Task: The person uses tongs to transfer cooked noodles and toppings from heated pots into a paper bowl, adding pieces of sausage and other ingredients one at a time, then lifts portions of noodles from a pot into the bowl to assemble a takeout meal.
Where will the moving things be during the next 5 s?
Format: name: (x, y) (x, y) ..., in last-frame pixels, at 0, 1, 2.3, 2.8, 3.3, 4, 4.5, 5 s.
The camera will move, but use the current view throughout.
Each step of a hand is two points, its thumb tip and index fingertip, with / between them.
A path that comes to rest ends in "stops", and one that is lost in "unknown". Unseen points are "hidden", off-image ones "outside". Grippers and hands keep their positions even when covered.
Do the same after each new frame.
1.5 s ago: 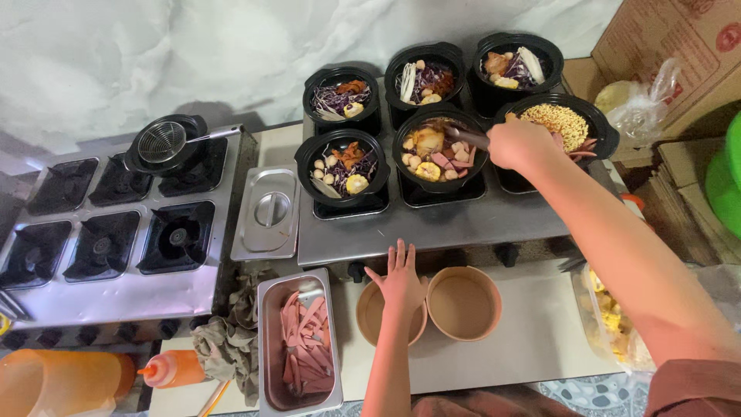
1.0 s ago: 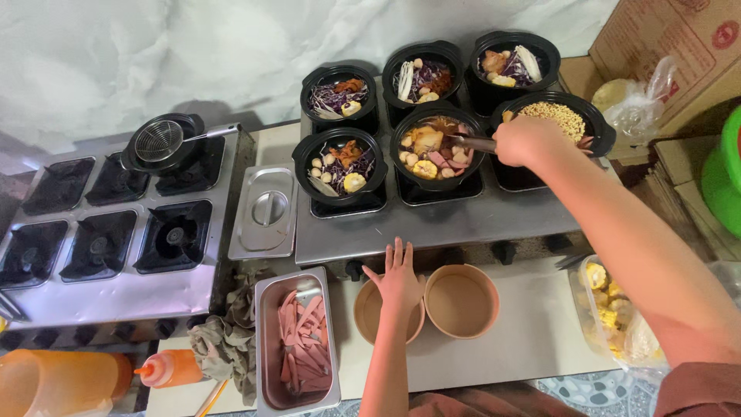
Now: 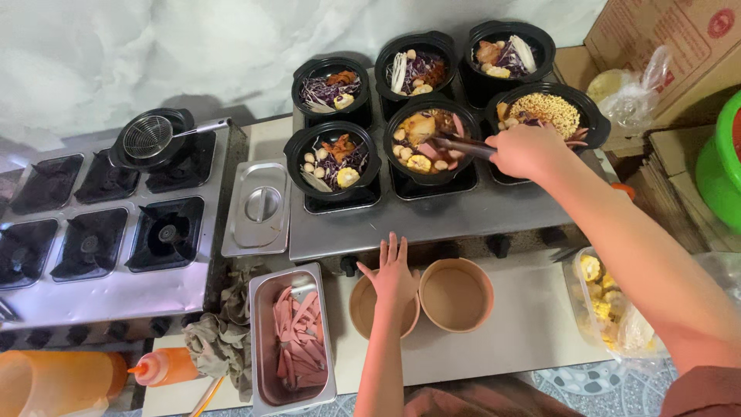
metal tongs: (467, 146) (457, 155) (453, 138) (451, 136) (446, 136) (457, 128) (454, 147) (460, 144)
left hand: (412, 274)/(402, 239) (413, 274)/(402, 239) (414, 277)/(401, 242) (416, 267)/(390, 242) stops
right hand: (493, 158)/(487, 144) (483, 168)/(483, 156) (474, 152)/(472, 141) (476, 153)/(470, 140) (468, 150)/(462, 137) (487, 139)/(477, 127) (484, 162)/(474, 144) (490, 160)/(479, 142)

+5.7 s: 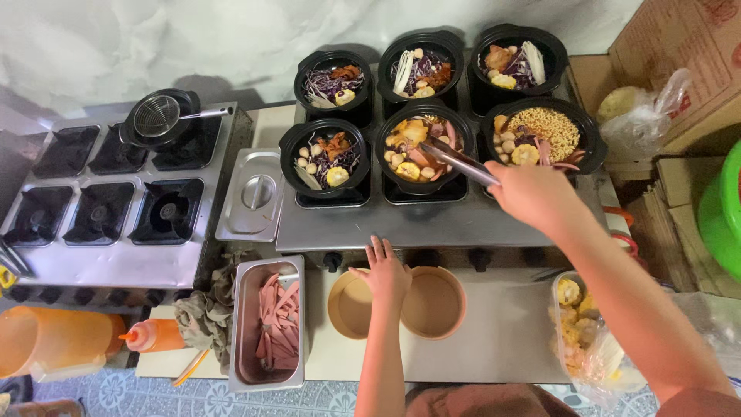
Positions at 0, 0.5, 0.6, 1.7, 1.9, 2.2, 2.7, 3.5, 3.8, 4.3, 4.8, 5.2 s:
metal tongs: (465, 164) (457, 187) (465, 188) (561, 155) (558, 152) (564, 143) (545, 147) (549, 137) (541, 148) (549, 146) (570, 153) (585, 162)
left hand: (403, 269)/(382, 240) (403, 270)/(382, 242) (411, 266)/(385, 242) (509, 288)/(484, 245) (505, 286)/(483, 244) (501, 282)/(482, 241) (493, 279)/(479, 239) (492, 277)/(476, 239) (490, 279)/(477, 240) (494, 283)/(485, 242) (494, 281)/(490, 244) (498, 285)/(494, 245)
right hand: (492, 190)/(488, 167) (480, 227)/(480, 194) (488, 230)/(490, 197) (590, 181)/(599, 177) (585, 175)/(590, 171) (596, 163)/(600, 159) (570, 166)/(576, 164) (577, 159)/(581, 156) (570, 166)/(572, 162) (578, 165)/(581, 160) (600, 177)/(604, 171) (612, 190)/(619, 188)

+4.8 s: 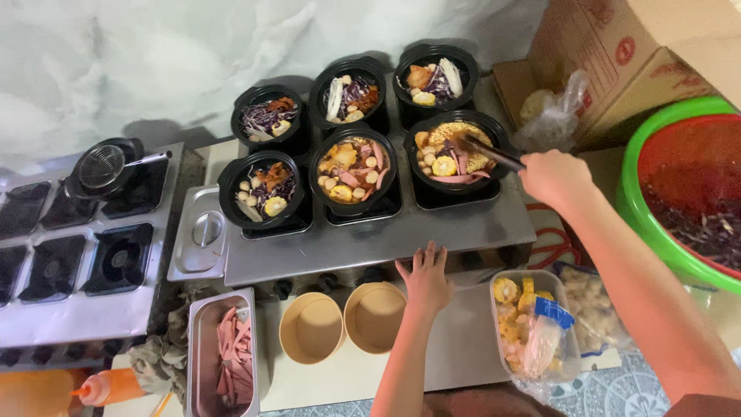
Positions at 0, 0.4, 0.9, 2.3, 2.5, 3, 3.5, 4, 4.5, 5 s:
metal tongs: (496, 155) (509, 162) (497, 153) (488, 160) (494, 159) (492, 144) (478, 143) (479, 148) (449, 161) (382, 159)
left hand: (449, 284)/(441, 248) (453, 288)/(445, 249) (454, 287)/(446, 249) (454, 289)/(447, 253) (453, 288)/(447, 252) (453, 287)/(447, 250) (454, 287)/(446, 250) (455, 285)/(446, 248) (376, 269)/(360, 255) (369, 284)/(347, 258)
right hand: (523, 175)/(528, 168) (535, 185)/(543, 182) (516, 176)/(522, 169) (511, 181)/(515, 179) (527, 183)/(527, 180) (513, 166)/(523, 164) (503, 166)/(510, 162) (509, 167)/(516, 160) (475, 184)/(476, 174) (407, 174)/(407, 163)

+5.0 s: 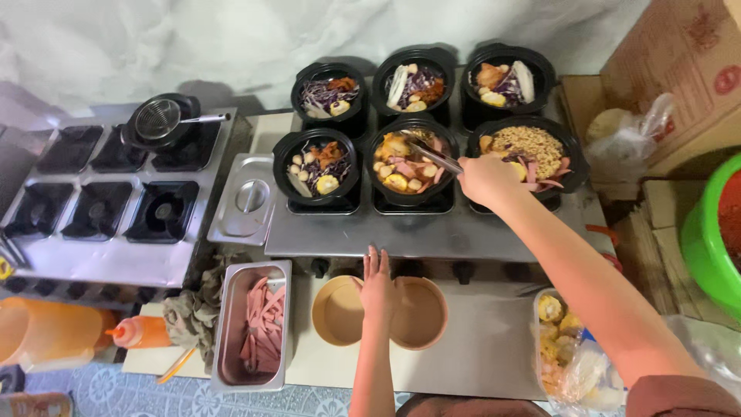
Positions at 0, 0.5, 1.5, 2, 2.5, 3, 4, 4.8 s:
metal tongs: (438, 158) (440, 160) (447, 160) (445, 154) (453, 154) (428, 176) (413, 175) (424, 160)
right hand: (462, 177)/(463, 165) (465, 176)/(467, 169) (475, 171)/(477, 169) (467, 171)/(469, 161) (482, 170)/(479, 156) (458, 191)/(456, 181) (443, 195)/(441, 183) (450, 180)/(450, 168)

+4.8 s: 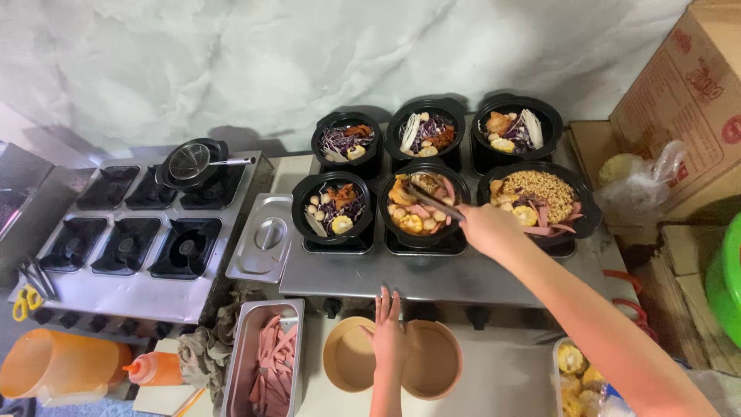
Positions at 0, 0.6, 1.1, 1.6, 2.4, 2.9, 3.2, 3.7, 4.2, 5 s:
metal tongs: (438, 203) (445, 198) (454, 195) (458, 196) (476, 247) (538, 318) (590, 398) outside (564, 363) (553, 198)
left hand: (408, 326)/(395, 292) (409, 326)/(395, 291) (411, 325)/(396, 292) (410, 326)/(398, 292) (428, 320)/(412, 289) (460, 363)/(452, 361) outside outside (515, 412)/(508, 407) (539, 346)/(513, 300)
right hand: (464, 223)/(464, 211) (466, 213)/(470, 206) (479, 210)/(485, 203) (487, 219)/(490, 205) (493, 295)/(502, 267) (545, 381)/(549, 373) outside outside outside/(578, 402) (594, 226)/(586, 205)

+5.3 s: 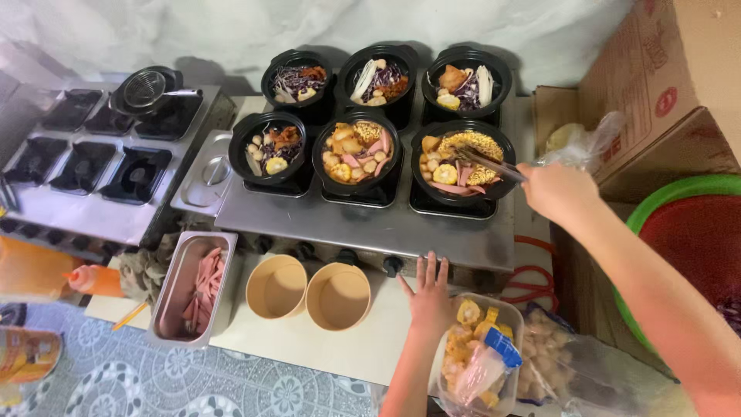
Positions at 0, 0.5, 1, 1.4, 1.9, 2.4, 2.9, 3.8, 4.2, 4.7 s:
metal tongs: (496, 166) (481, 160) (490, 162) (476, 166) (482, 159) (484, 161) (483, 159) (487, 158) (507, 175) (513, 177)
instant noodle block: (474, 147) (478, 149) (473, 162) (471, 146) (474, 148) (478, 156) (460, 150) (459, 152) (469, 150) (468, 149)
left hand: (460, 301)/(442, 259) (447, 288)/(435, 255) (446, 283)/(435, 255) (442, 283)/(434, 253) (440, 283)/(433, 255) (439, 283)/(433, 255) (438, 282)/(432, 253) (434, 282)/(431, 252) (437, 287)/(433, 256) (442, 295)/(443, 264)
right hand: (528, 185)/(522, 169) (512, 176)/(503, 163) (522, 176)/(518, 171) (512, 181)/(499, 169) (516, 173)/(502, 162) (523, 176)/(510, 166) (518, 172)/(507, 164) (520, 172)/(508, 159) (546, 183)/(544, 181) (546, 199)/(542, 188)

